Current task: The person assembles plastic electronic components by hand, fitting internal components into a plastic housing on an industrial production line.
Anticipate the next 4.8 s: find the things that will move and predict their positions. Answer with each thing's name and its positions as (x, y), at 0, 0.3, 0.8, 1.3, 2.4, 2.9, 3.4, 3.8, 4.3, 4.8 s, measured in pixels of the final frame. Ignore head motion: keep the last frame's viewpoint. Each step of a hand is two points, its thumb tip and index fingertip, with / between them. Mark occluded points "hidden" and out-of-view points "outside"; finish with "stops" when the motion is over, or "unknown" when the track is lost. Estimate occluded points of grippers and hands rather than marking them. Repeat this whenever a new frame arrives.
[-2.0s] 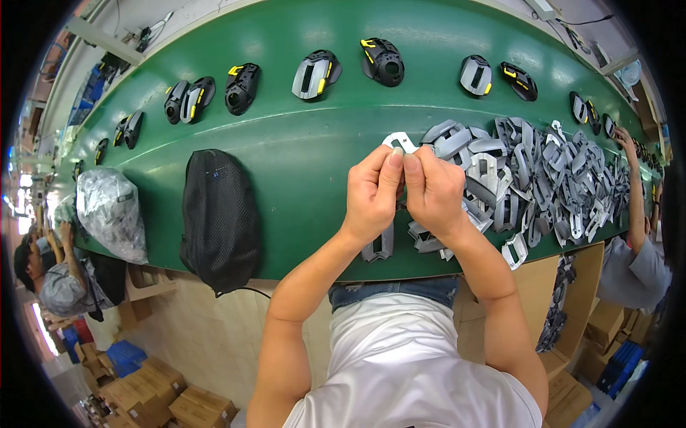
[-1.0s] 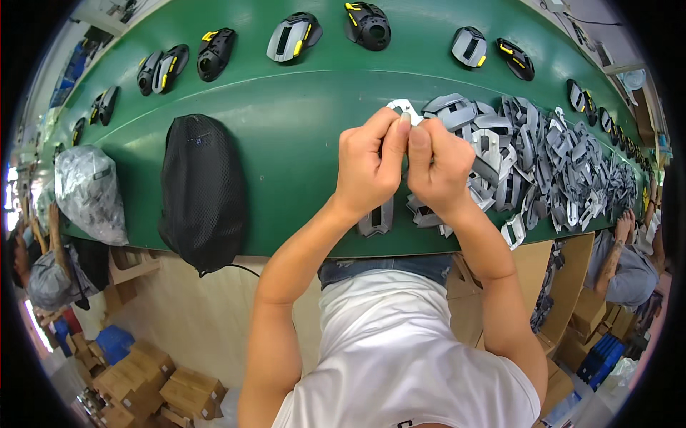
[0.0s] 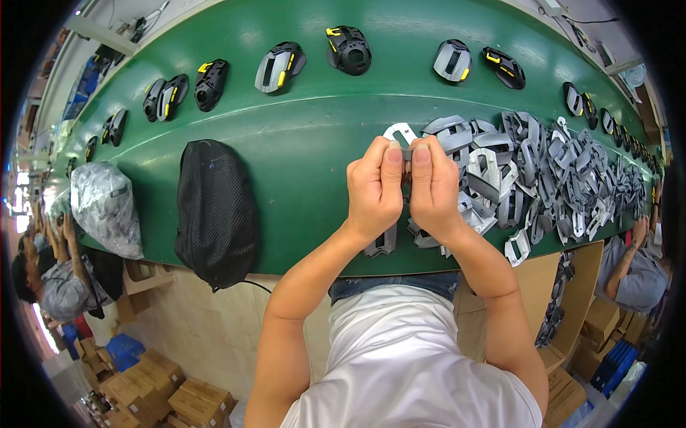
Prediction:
gray slotted mouse cover: (406, 165) (407, 171) (413, 167) (409, 159) (445, 116) (418, 128) (416, 128) (415, 131) (414, 137) (414, 137)
black and yellow mouse housing: (210, 85) (210, 85) (210, 85) (210, 85) (362, 102) (412, 133) (412, 139) (413, 138) (416, 143) (417, 144)
left hand: (397, 147)/(400, 168) (398, 145)/(401, 165) (404, 151)/(406, 164) (395, 139)/(398, 154) (371, 72)/(368, 74) (373, 104)/(399, 115) (389, 116)/(397, 124) (408, 128)/(400, 121) (409, 135)/(401, 130) (400, 132)/(394, 109)
right hand: (420, 148)/(413, 161) (420, 156)/(416, 163) (426, 148)/(417, 163) (424, 139)/(414, 156) (463, 124)/(471, 102) (441, 126)/(446, 108) (431, 129)/(441, 109) (429, 133)/(426, 110) (429, 141)/(420, 123) (420, 160)/(418, 136)

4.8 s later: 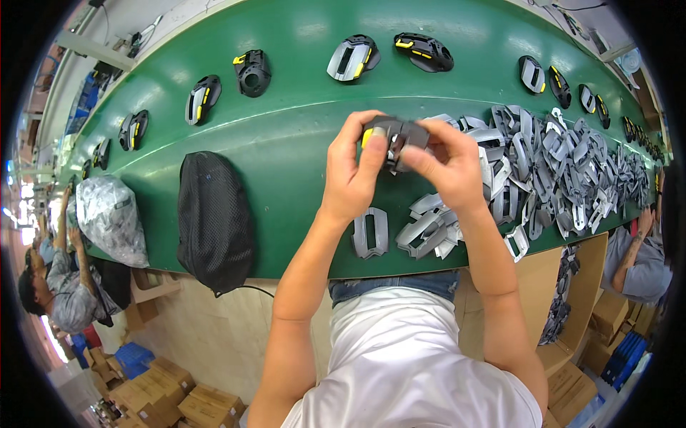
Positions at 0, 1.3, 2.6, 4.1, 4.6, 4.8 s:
gray slotted mouse cover: (399, 139) hidden hidden (214, 86) stops
black and yellow mouse housing: (392, 144) (386, 130) (401, 143) (215, 90) (207, 93) (207, 93)
left hand: (383, 134)/(379, 113) (369, 133)/(354, 112) (374, 140)/(362, 123) (237, 70)/(215, 75) (364, 124)/(354, 120) (387, 125)/(388, 113)
right hand: (407, 161)/(404, 138) (404, 147)/(408, 114) (405, 153)/(414, 119) (396, 158)/(397, 112) (404, 136)/(404, 118) (393, 150)/(395, 131)

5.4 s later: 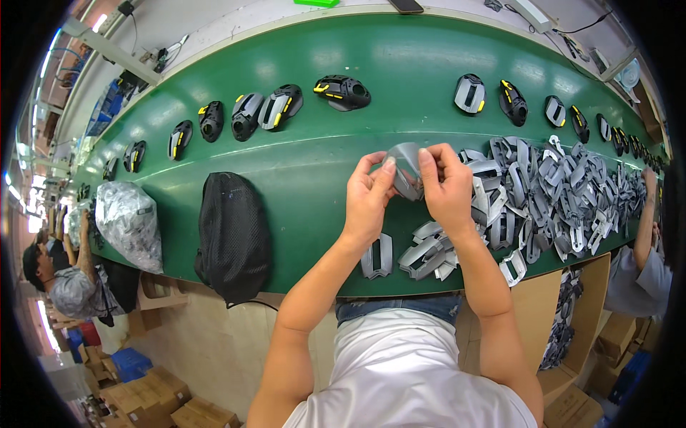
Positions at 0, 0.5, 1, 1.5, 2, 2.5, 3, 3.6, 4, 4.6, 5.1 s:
gray slotted mouse cover: (406, 171) (400, 193) (402, 197) (410, 188) (404, 190) (405, 190) (405, 191) (404, 190) (408, 191) stops
left hand: (390, 159)/(399, 158) (393, 172)/(398, 193) (396, 169)/(404, 197) (397, 174)/(402, 195) (397, 180)/(400, 192) (394, 178)/(398, 194) (397, 182)/(400, 195) stops
right hand: (420, 156)/(423, 164) (406, 177)/(405, 183) (408, 183)/(410, 188) (420, 172)/(415, 183) (414, 177)/(410, 189) (420, 173)/(411, 187) (415, 175)/(410, 191) (416, 177)/(409, 191) stops

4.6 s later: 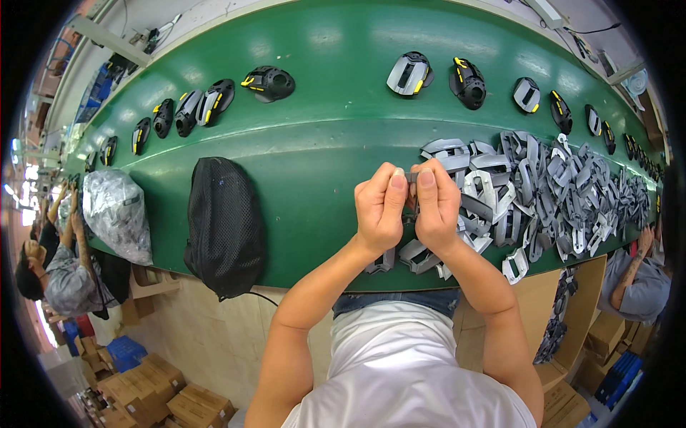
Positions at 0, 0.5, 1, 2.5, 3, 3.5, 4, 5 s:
gray slotted mouse cover: (413, 186) (413, 186) (415, 187) (422, 172) (438, 149) (465, 155) (446, 154) (396, 162)
black and yellow mouse housing: (163, 118) (163, 118) (163, 118) (163, 118) (163, 118) (81, 128) (341, 58) (371, 159)
left hand: (401, 174)/(402, 194) (399, 172)/(401, 193) (403, 174)/(404, 194) (396, 154)/(393, 160) (151, 118)/(141, 127) (145, 121)/(133, 143) (322, 71)/(318, 51) (399, 181)/(385, 145)
right hand: (425, 172)/(415, 187) (428, 172)/(419, 186) (429, 170)/(420, 189) (438, 156)/(429, 160) (457, 151)/(462, 126) (481, 163)/(486, 136) (469, 156)/(468, 130) (415, 164)/(420, 136)

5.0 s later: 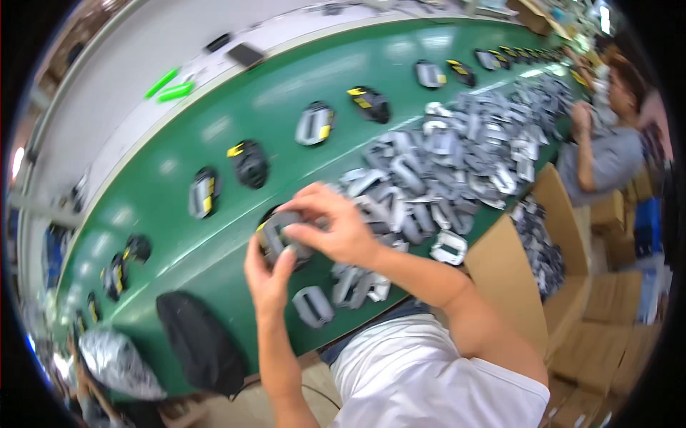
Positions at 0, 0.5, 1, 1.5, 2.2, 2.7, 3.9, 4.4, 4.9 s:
gray slotted mouse cover: (285, 235) (273, 235) (297, 228) (303, 237) (303, 231) (304, 236) hidden hidden hidden
black and yellow mouse housing: (279, 236) (269, 236) (298, 233) (299, 236) (300, 235) (299, 242) (285, 229) (300, 235) (308, 234)
left hand: (293, 249)/(277, 224) (273, 245)/(265, 226) (259, 243)/(280, 241) (286, 244)/(285, 248) (274, 241)/(281, 243) (291, 243)/(288, 248) (267, 232)/(275, 223) (270, 237)/(260, 225) (279, 240)/(266, 229)
right hand: (297, 230)/(290, 207) (287, 238)/(290, 202) (306, 230)/(306, 221) (297, 239)/(294, 210) (309, 234)/(316, 219) (305, 243)/(298, 227) (307, 258)/(297, 211) (308, 225)/(308, 227) (316, 238)/(315, 225)

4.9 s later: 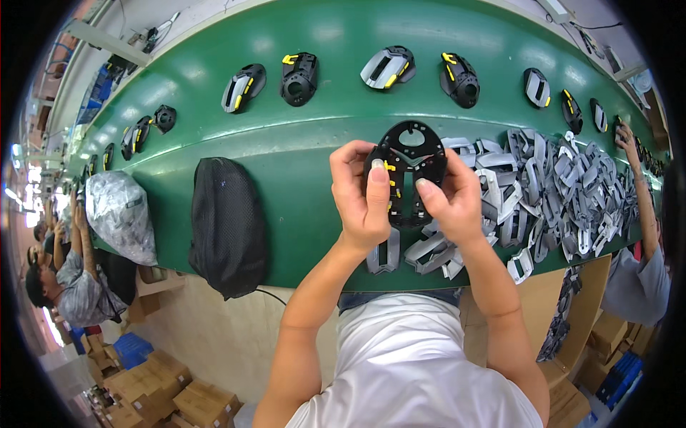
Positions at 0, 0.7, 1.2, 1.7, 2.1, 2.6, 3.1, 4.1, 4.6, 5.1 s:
black and yellow mouse housing: (408, 173) (427, 181) (381, 156) (152, 108) (163, 123) stops
black and yellow mouse housing: (164, 118) (164, 118) (164, 118) (164, 118) (128, 134) (191, 59) (253, 80) (261, 154) stops
black and yellow mouse housing: (299, 78) (299, 78) (299, 78) (299, 78) (299, 78) (299, 78) (255, 91) (255, 155) (256, 183) (256, 183)
black and yellow mouse housing: (460, 79) (460, 79) (460, 79) (460, 79) (460, 79) (460, 79) (342, 104) (325, 166) (319, 191) (319, 191)
left hand: (381, 164)/(368, 142) (408, 186)/(386, 167) (366, 137)/(358, 122) (188, 93)/(176, 93) (160, 109)/(137, 120) (223, 70)/(208, 54) (280, 94)/(260, 63) (476, 283)/(499, 269) (447, 311)/(461, 292) (411, 308)/(423, 299)
right hand: (420, 183)/(423, 168) (425, 185)/(425, 169) (424, 187)/(423, 151) (446, 173)/(443, 143) (465, 190)/(465, 160) (450, 100)/(458, 70) (348, 109)/(345, 73) (503, 332)/(503, 327) (516, 270)/(519, 264) (536, 254)/(537, 252)

